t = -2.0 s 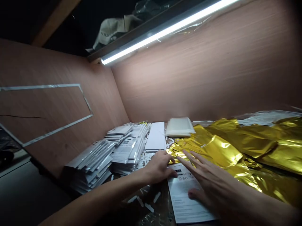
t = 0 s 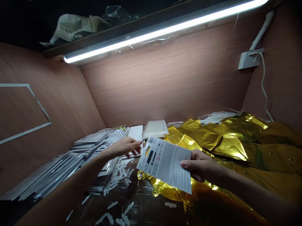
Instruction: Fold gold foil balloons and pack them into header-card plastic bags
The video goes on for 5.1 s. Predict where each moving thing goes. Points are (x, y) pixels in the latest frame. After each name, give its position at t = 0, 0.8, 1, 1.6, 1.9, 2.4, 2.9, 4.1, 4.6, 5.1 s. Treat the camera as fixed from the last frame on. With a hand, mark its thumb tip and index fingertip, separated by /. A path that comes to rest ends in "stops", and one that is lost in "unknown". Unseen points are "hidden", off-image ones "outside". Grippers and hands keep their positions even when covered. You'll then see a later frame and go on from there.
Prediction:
white printed header card: (166, 164) (177, 142) (168, 159) (167, 167) (167, 158) (173, 159) (167, 159) (141, 146) (142, 147) (144, 150)
clear plastic bag: hidden (141, 121) (143, 125) (147, 144) (143, 140) (143, 136) (162, 158) (141, 146) (142, 147) (144, 150)
left hand: (145, 142)/(142, 153) (146, 122)/(146, 124) (149, 135)/(149, 133) (151, 149)/(154, 149) (150, 148)/(154, 149) (148, 149)/(154, 147) (155, 155)/(160, 153) (145, 148)/(146, 145) (143, 148)/(142, 143) (144, 148)/(144, 146)
right hand: (181, 165)/(186, 174) (185, 147)/(189, 156) (180, 161)/(184, 170) (177, 163)/(180, 170) (179, 157)/(186, 171) (177, 156)/(178, 165) (171, 158)/(171, 165) (159, 146)/(163, 154) (174, 124)/(175, 121) (173, 126)/(173, 122)

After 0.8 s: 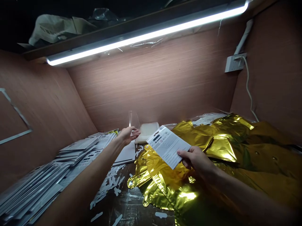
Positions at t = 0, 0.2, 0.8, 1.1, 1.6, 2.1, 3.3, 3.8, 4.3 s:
white printed header card: (168, 146) (159, 165) (157, 173) (158, 164) (163, 164) (157, 165) (132, 152) (133, 153) (135, 156)
clear plastic bag: (134, 124) (134, 129) (137, 150) (133, 146) (133, 141) (152, 165) (132, 152) (133, 153) (135, 156)
left hand: (138, 126)/(138, 127) (140, 139)/(140, 137) (141, 155)/(145, 154) (140, 154)/(145, 154) (139, 154)/(145, 152) (145, 162)/(150, 159) (135, 154)/(137, 151) (134, 154)/(133, 149) (135, 153)/(135, 151)
right hand: (176, 152)/(181, 161) (171, 167)/(175, 176) (167, 169)/(171, 176) (169, 162)/(177, 176) (167, 162)/(169, 171) (160, 164)/(161, 172) (149, 152)/(154, 160) (167, 127)/(168, 124) (167, 128)/(167, 125)

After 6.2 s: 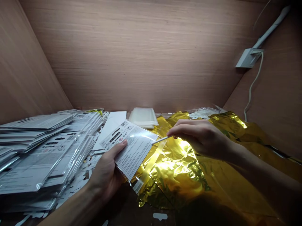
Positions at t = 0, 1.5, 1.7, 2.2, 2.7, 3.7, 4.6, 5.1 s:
white printed header card: (129, 148) (138, 151) (136, 149) (139, 157) (142, 160) (141, 156) (145, 156) (144, 156)
clear plastic bag: (131, 149) (138, 151) (137, 151) (140, 158) (143, 162) (141, 157) (145, 156) (144, 156)
thin white straw: (161, 139) (153, 126) hidden hidden hidden hidden hidden hidden
left hand: (128, 142)/(131, 140) (140, 151)/(142, 147) (138, 149)/(138, 143) (142, 153)/(144, 150) (142, 151)/(146, 151) (138, 156)/(130, 143) (142, 176)/(144, 174) (151, 192)/(149, 184)
right hand: (177, 134)/(168, 139) (168, 135)/(159, 127) (169, 141)/(157, 131) (171, 152)/(159, 148) (177, 166)/(163, 162) (159, 183)/(157, 186) (152, 195)/(148, 198) (171, 138)/(166, 133)

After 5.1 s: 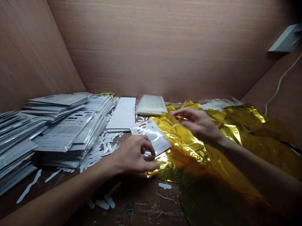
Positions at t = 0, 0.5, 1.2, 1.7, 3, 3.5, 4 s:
white printed header card: (152, 136) (151, 138) (149, 138) (147, 138) (63, 99) (59, 102) (54, 108)
clear plastic bag: (152, 136) (151, 138) (149, 138) (147, 138) (63, 99) (59, 102) (54, 108)
left hand: (157, 166)/(155, 160) (151, 158)/(154, 164) (139, 153)/(147, 155) unknown

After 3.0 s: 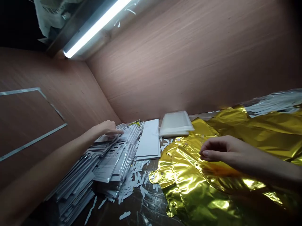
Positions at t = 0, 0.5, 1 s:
white printed header card: (108, 136) (107, 138) (104, 143)
clear plastic bag: (108, 136) (107, 138) (104, 143)
left hand: (124, 133)/(114, 133) (120, 136)/(120, 132) (118, 142)/(117, 137)
right hand: (201, 155)/(204, 158) (185, 157)/(187, 160) (186, 165)/(189, 169)

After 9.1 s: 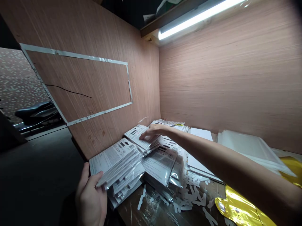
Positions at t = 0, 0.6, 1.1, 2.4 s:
stack of packaged balloons: (118, 168) (125, 164) hidden (143, 165)
left hand: (103, 168)/(88, 161) (114, 163)/(99, 160) unknown
right hand: (140, 139)/(148, 134) (141, 137)/(147, 133) (144, 124)/(149, 126) outside/(295, 197)

